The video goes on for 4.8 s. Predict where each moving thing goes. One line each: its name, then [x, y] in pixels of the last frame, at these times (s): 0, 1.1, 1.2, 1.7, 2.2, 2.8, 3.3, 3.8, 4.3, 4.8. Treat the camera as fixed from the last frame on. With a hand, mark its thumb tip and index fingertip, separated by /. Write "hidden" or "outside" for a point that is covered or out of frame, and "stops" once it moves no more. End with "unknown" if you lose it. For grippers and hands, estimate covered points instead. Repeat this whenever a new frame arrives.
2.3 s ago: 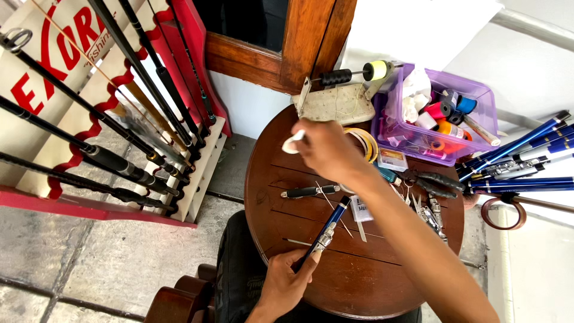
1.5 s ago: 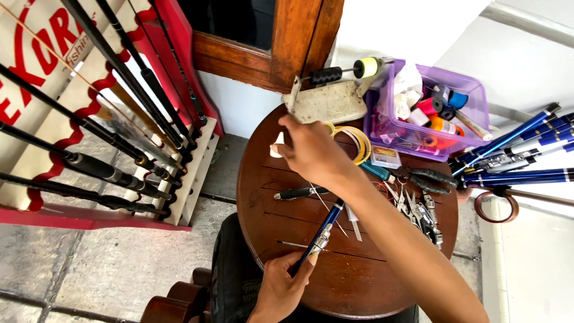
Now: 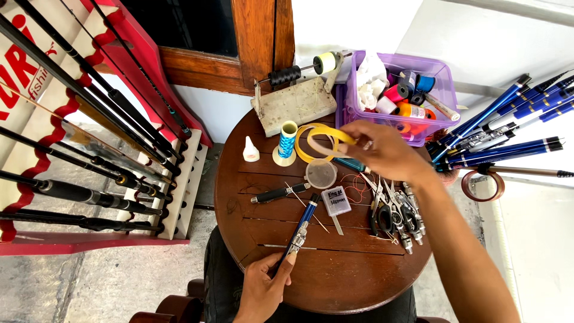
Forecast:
blue telescopic fishing rod with metal reel seat: [295, 244] [295, 244] [296, 243] [296, 240] [295, 242] [295, 242] [294, 242] [321, 233] [342, 254] [351, 268]
wider yellow tape roll: [330, 142] [391, 91] [389, 93] [385, 97] stops
thin yellow tape roll: [314, 144] [314, 144] [314, 144] [314, 144] [313, 142] [334, 130] [363, 206] [355, 263] [366, 265] [365, 274]
left hand: [293, 255]/[296, 272] [292, 256]/[297, 270] [293, 254]/[301, 261] [293, 256]/[300, 262] [293, 254]/[296, 271] [292, 256]/[298, 267] [291, 256]/[299, 264] [318, 257]/[327, 253] [338, 273]/[345, 280] [344, 291]/[354, 292]
right hand: [342, 150]/[338, 141] [394, 117]/[395, 104] [394, 114]/[395, 100] [323, 153]/[320, 154] [305, 146]/[298, 147] [354, 122]/[344, 121] [395, 207]/[380, 201] [376, 285]/[366, 274] [411, 251]/[379, 236] [390, 255]/[363, 237]

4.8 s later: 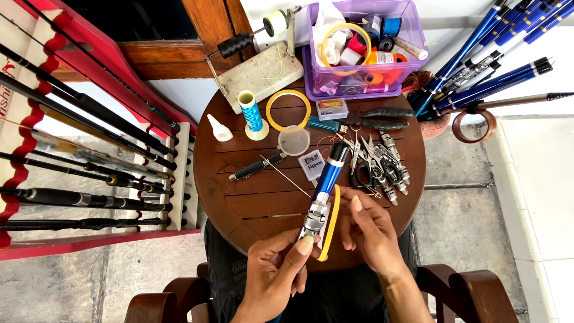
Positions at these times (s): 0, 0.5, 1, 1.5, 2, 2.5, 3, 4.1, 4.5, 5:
blue telescopic fishing rod with metal reel seat: [314, 220] [309, 225] [291, 212] [282, 196] [281, 194] [281, 191] [278, 189] [288, 199] [270, 193] [273, 193]
thin yellow tape roll: [329, 223] [327, 228] [323, 237] [311, 233] [308, 227] [308, 225] [309, 222] [301, 217] [304, 225] [307, 241]
left hand: [306, 241]/[321, 242] [304, 245]/[319, 246] [290, 234]/[306, 236] [280, 216]/[294, 214] [279, 216]/[292, 212] [278, 213]/[291, 210] [277, 212]/[290, 207] [290, 223]/[289, 205] [270, 215]/[284, 213] [271, 207]/[289, 216]
right hand: [354, 202]/[331, 190] [353, 215]/[351, 181] [342, 227]/[348, 218] [338, 250]/[329, 231] [324, 251]/[321, 233] [328, 247]/[323, 227] [335, 237]/[340, 217] [325, 228]/[332, 227] [342, 236]/[363, 220] [339, 248]/[325, 233]

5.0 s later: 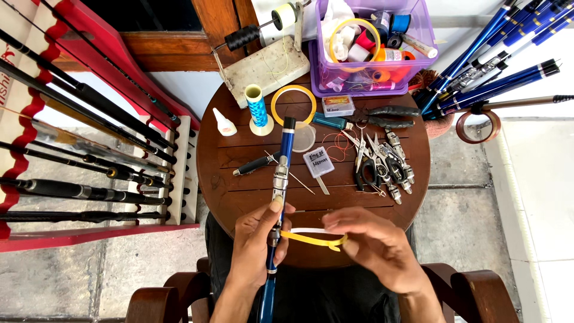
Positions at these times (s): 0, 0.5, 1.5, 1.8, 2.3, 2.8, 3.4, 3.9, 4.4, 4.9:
blue telescopic fishing rod with metal reel seat: [279, 188] [295, 193] [313, 197] [312, 198] [311, 214] [315, 221] stops
thin yellow tape roll: [314, 238] [313, 244] [328, 250] [328, 251] [349, 239] [348, 225] [353, 218] stops
left hand: [277, 203]/[294, 212] [293, 206]/[306, 217] [311, 210]/[323, 223] [311, 213]/[321, 223] [306, 232]/[315, 235] [309, 239]/[318, 233] [309, 238]/[318, 244] [312, 237]/[314, 251] [312, 238]/[318, 225] [312, 237]/[318, 230]
right hand: [346, 246]/[332, 231] [332, 265]/[330, 263] [324, 257]/[324, 256] [341, 262]/[341, 263] [347, 222]/[341, 215] [335, 206]/[357, 194] [333, 207]/[353, 198] [333, 206]/[355, 199] [331, 205]/[357, 197] [331, 203]/[353, 179]

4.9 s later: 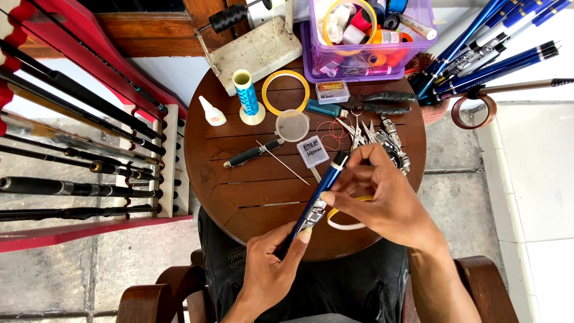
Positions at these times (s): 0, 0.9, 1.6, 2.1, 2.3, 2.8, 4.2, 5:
blue telescopic fishing rod with metal reel seat: [311, 216] [299, 217] [294, 232] [289, 241] [289, 245] [331, 252] [337, 201] [300, 181]
thin yellow tape roll: [352, 214] [360, 215] [358, 207] [355, 208] [354, 211] [350, 213] [370, 158] [351, 184]
left hand: [306, 233]/[312, 225] [296, 235]/[296, 254] [288, 250]/[303, 257] [283, 257]/[300, 275] [281, 263]/[300, 284] [324, 263]/[330, 279] [327, 216]/[307, 225] [292, 197]/[279, 185]
right hand: [326, 197]/[348, 172] [344, 223]/[350, 241] [341, 215]/[355, 232] [338, 217]/[350, 232] [337, 222]/[346, 237] [369, 212]/[336, 236] [428, 156]/[372, 163] [369, 220]/[359, 207]

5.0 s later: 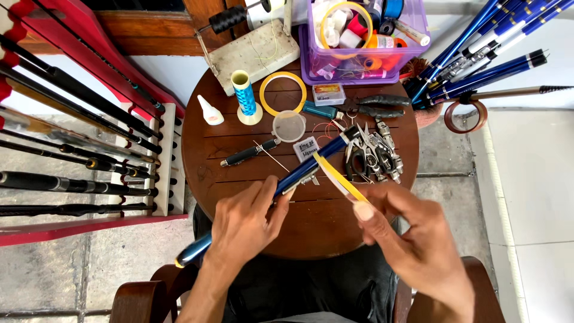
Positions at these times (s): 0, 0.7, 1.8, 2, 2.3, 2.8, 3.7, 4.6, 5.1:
blue telescopic fishing rod with metal reel seat: [294, 179] [296, 198] [303, 221] [303, 225] [304, 233] [303, 240] [313, 245] [294, 258] [289, 239]
thin yellow tape roll: [343, 182] [363, 220] [367, 221] [365, 221] [360, 222] [359, 222] [336, 218] [321, 233] [314, 240]
left hand: [286, 195]/[274, 183] [291, 214]/[278, 200] [299, 236]/[293, 230] [299, 243]/[296, 233] [297, 248]/[303, 243] [293, 254]/[302, 267] [303, 255]/[313, 272] [294, 279]/[304, 273] [302, 234]/[300, 211]
right hand: [360, 216]/[350, 204] [366, 237]/[388, 265] [364, 223]/[387, 255] [363, 221]/[388, 252] [358, 220]/[381, 251] [355, 221]/[376, 247] [332, 227]/[323, 215] [306, 242]/[298, 241] [304, 231]/[297, 226]

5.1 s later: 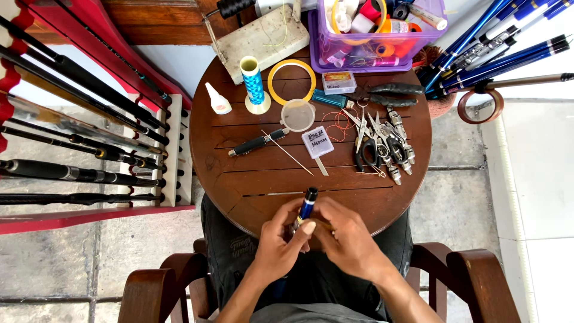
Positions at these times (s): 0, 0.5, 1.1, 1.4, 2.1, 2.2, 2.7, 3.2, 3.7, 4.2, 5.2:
blue telescopic fishing rod with metal reel seat: [297, 230] [280, 227] [278, 221] [275, 221] [274, 222] [277, 219] [296, 194] [314, 181] [319, 183] [325, 186] [294, 201]
thin yellow tape roll: [323, 231] [325, 215] [324, 212] [318, 215] [315, 216] [316, 216] [334, 195] [347, 184] [353, 188] [358, 191] [337, 198]
black-handled scissors: [378, 143] [378, 143] [378, 143] [378, 143] [376, 140] [379, 139] [424, 160] [407, 168] [380, 165] [366, 170] [366, 187]
left hand: [310, 225]/[308, 202] [297, 214]/[298, 210] [298, 210]/[296, 213] [295, 212]/[293, 215] [296, 214]/[295, 216] [299, 212]/[298, 213] [321, 190]/[321, 191] [340, 179]/[339, 180] [345, 184]/[342, 185] [349, 184]/[337, 194] [322, 201]/[319, 195]
right hand: [312, 221]/[305, 217] [327, 222]/[331, 231] [319, 203]/[325, 215] [330, 205]/[326, 202] [368, 153]/[389, 132] [373, 152]/[386, 135] [434, 175]/[415, 152] [428, 181]/[405, 156] [405, 174]/[397, 161] [394, 162]/[376, 153] [371, 200]/[373, 190]

